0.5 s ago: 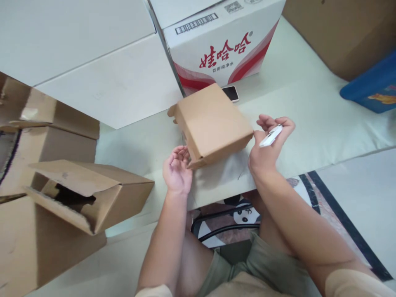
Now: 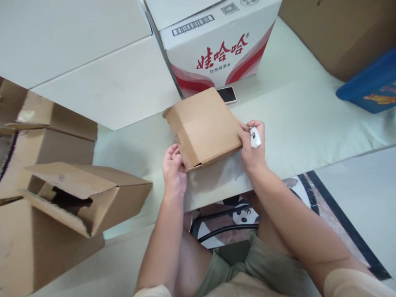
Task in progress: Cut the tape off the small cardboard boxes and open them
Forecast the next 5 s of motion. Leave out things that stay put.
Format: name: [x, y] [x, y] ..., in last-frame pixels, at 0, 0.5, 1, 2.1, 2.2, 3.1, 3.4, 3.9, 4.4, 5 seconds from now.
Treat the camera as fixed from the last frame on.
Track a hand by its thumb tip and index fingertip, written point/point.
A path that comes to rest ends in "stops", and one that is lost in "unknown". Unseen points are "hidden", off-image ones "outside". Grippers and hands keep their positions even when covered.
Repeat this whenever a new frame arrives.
small brown cardboard box: [205, 128] [197, 130] [195, 127] [198, 127] [197, 126] stops
white utility knife: [255, 137] [246, 138] [248, 137] [244, 139] [244, 139] [246, 140] [245, 140] [244, 140] stops
left hand: [179, 150]/[175, 146] [206, 169]/[201, 161] [194, 161]/[195, 160] [195, 162]/[186, 174] [195, 161]/[187, 173] [194, 161]/[179, 174] [192, 161]/[178, 175] [196, 160]/[181, 175] [192, 161]/[181, 175] [193, 162]/[183, 174]
right hand: [237, 132]/[248, 128] [230, 132]/[241, 131] [233, 132]/[239, 132] [230, 136]/[237, 131] unknown

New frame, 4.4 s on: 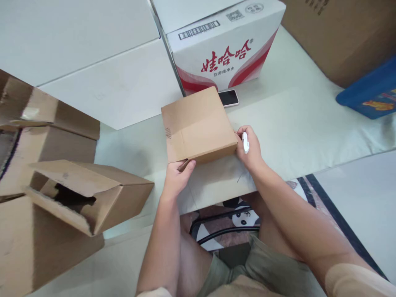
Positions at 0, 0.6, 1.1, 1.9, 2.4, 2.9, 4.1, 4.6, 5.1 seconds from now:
white utility knife: [245, 142] [244, 143] [242, 143] [241, 144] [241, 144] [241, 144] [240, 145] [239, 145] [233, 148]
right hand: [233, 136]/[239, 135] [233, 137]/[238, 136] [230, 138]/[235, 137] [230, 139]/[235, 138] [231, 138]/[235, 138] [231, 138]/[235, 138] [230, 138]/[234, 139] [230, 139]/[233, 139] [225, 142]/[229, 141]

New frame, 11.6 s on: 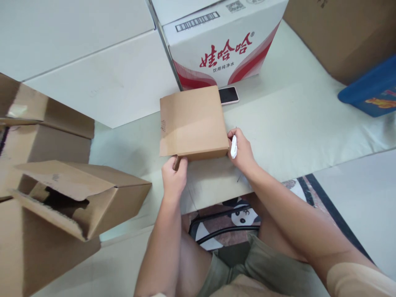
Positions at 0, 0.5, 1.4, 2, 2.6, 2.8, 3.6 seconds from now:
small brown cardboard box: [194, 123] [194, 123] [191, 122] [194, 120] [197, 121] [197, 123] [210, 134]
white utility knife: [234, 147] [239, 146] [230, 156] [259, 150] [272, 143] [267, 143] [260, 128]
left hand: [185, 158]/[179, 169] [180, 157]/[182, 161] [179, 156]/[179, 157] [181, 153]/[179, 153] [183, 153]/[181, 153] [182, 154]/[180, 152] [182, 172]/[181, 163]
right hand: [225, 140]/[228, 140] [225, 140]/[232, 138] [228, 151]/[225, 146] [242, 137]/[253, 138] [249, 124]/[250, 137] [244, 128]/[251, 134] [246, 112]/[254, 113]

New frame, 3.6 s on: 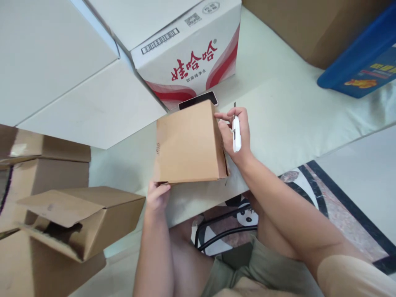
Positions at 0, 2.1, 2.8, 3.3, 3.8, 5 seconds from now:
small brown cardboard box: [190, 144] hidden [181, 159] [183, 161] hidden [184, 162]
white utility knife: [236, 132] [228, 142] [240, 135] [235, 138] [232, 140] [232, 140]
right hand: [219, 119]/[228, 118] [204, 131]/[202, 129] [219, 117]/[213, 126] [212, 123]/[205, 127] [208, 128]/[204, 129] [207, 131]/[204, 131]

